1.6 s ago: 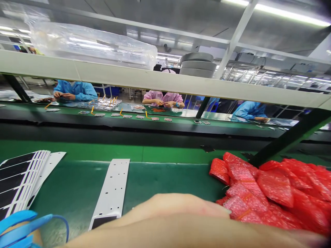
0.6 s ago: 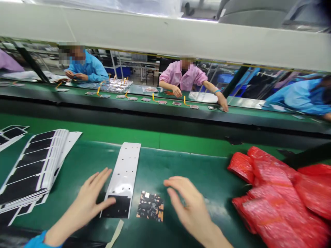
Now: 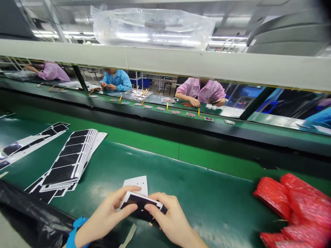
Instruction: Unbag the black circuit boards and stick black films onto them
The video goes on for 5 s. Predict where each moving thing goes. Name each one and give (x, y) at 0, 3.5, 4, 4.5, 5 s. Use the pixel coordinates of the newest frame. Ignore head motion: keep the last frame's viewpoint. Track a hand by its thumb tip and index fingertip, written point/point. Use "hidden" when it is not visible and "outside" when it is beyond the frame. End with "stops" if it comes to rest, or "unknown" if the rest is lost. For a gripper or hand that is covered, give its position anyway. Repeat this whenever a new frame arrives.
black film: (142, 206) hidden (205, 204) (180, 212) (178, 213)
black circuit board: (153, 220) (167, 212) (177, 212) stops
left hand: (135, 204)/(138, 195) (165, 227)/(175, 214) outside/(181, 220) (154, 194)/(160, 185) (154, 193)/(160, 187)

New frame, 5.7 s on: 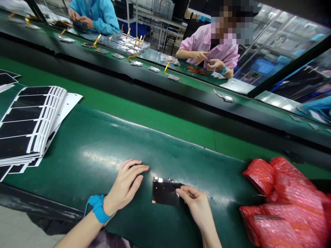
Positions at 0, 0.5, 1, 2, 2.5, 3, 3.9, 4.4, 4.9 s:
black film: (167, 194) (167, 193) (167, 193) (219, 119) stops
black circuit board: (164, 189) (164, 189) (164, 189) (219, 120) stops
red bubble-wrap bag: hidden hidden hidden outside outside (185, 215) (174, 210) (177, 212) (179, 215)
rubber band: hidden hidden hidden hidden hidden (178, 200) (171, 193) (184, 183) hidden
left hand: (140, 176)/(148, 170) (141, 176)/(149, 171) (154, 200)/(159, 194) unknown
right hand: (176, 188)/(178, 195) (176, 188)/(177, 194) (174, 186)/(175, 193) (219, 169)/(226, 153) (284, 238)/(295, 241) (185, 207)/(187, 201) (184, 200)/(176, 199) (191, 179)/(184, 173) (197, 178)/(194, 180)

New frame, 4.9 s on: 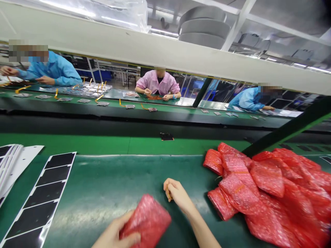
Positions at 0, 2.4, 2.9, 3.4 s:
black circuit board: hidden (154, 210) (167, 174) (165, 171)
black circuit board: hidden (150, 204) (150, 204) (159, 194)
right hand: (167, 185)/(165, 188) (152, 221)/(144, 203) (172, 186)/(161, 179) (165, 204)/(159, 198)

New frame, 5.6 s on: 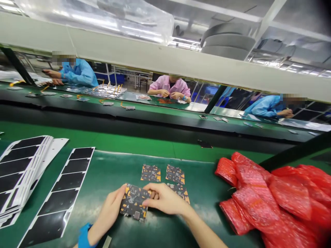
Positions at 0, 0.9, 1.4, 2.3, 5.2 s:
red bubble-wrap bag: (253, 207) (256, 201) (181, 215) (175, 235) hidden
black circuit board: (134, 202) (152, 184) (150, 197) stops
left hand: (127, 184)/(130, 196) (166, 196)/(174, 189) (178, 220)/(175, 207) outside/(171, 236) unknown
right hand: (141, 200)/(143, 194) (248, 201)/(264, 203) (187, 218)/(185, 212) (176, 197)/(178, 198) outside/(79, 247)

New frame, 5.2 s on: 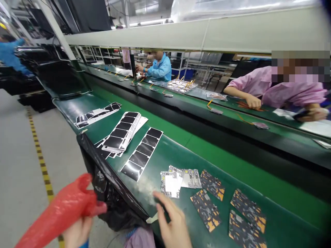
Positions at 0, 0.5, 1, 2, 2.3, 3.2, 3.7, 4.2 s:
black circuit board: (213, 185) (213, 185) (213, 185) (213, 185) (213, 185) (213, 185) (213, 179) (223, 176)
black circuit board: (206, 209) (206, 209) (206, 209) (206, 209) (206, 209) (206, 209) (206, 209) (204, 195)
black circuit board: (162, 207) (195, 198) outside stops
black circuit board: (177, 176) (177, 176) (177, 176) (252, 216) (245, 222) (185, 178) (177, 170) (183, 170)
black circuit board: (191, 178) (191, 178) (191, 178) (197, 176) (191, 171) (193, 163) (197, 159) (197, 159)
right hand: (159, 205)/(152, 194) (200, 207)/(190, 196) (222, 206)/(217, 190) (255, 221)/(252, 208) (260, 224)/(247, 216) (191, 178)/(197, 175) (215, 185)/(209, 175) (198, 208)/(191, 198)

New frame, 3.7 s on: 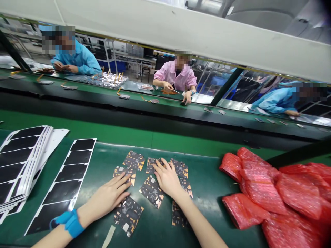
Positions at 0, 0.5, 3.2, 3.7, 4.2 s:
red bubble-wrap bag: (244, 210) (244, 210) (161, 195) (181, 195) (199, 196)
black circuit board: (154, 166) (157, 159) stops
black circuit board: (153, 191) (148, 186) (153, 175) stops
black circuit board: (124, 176) (130, 172) stops
left hand: (130, 193)/(134, 182) (136, 191)/(138, 180) (163, 186)/(169, 192) unknown
right hand: (157, 170)/(151, 164) (147, 201)/(140, 197) outside unknown

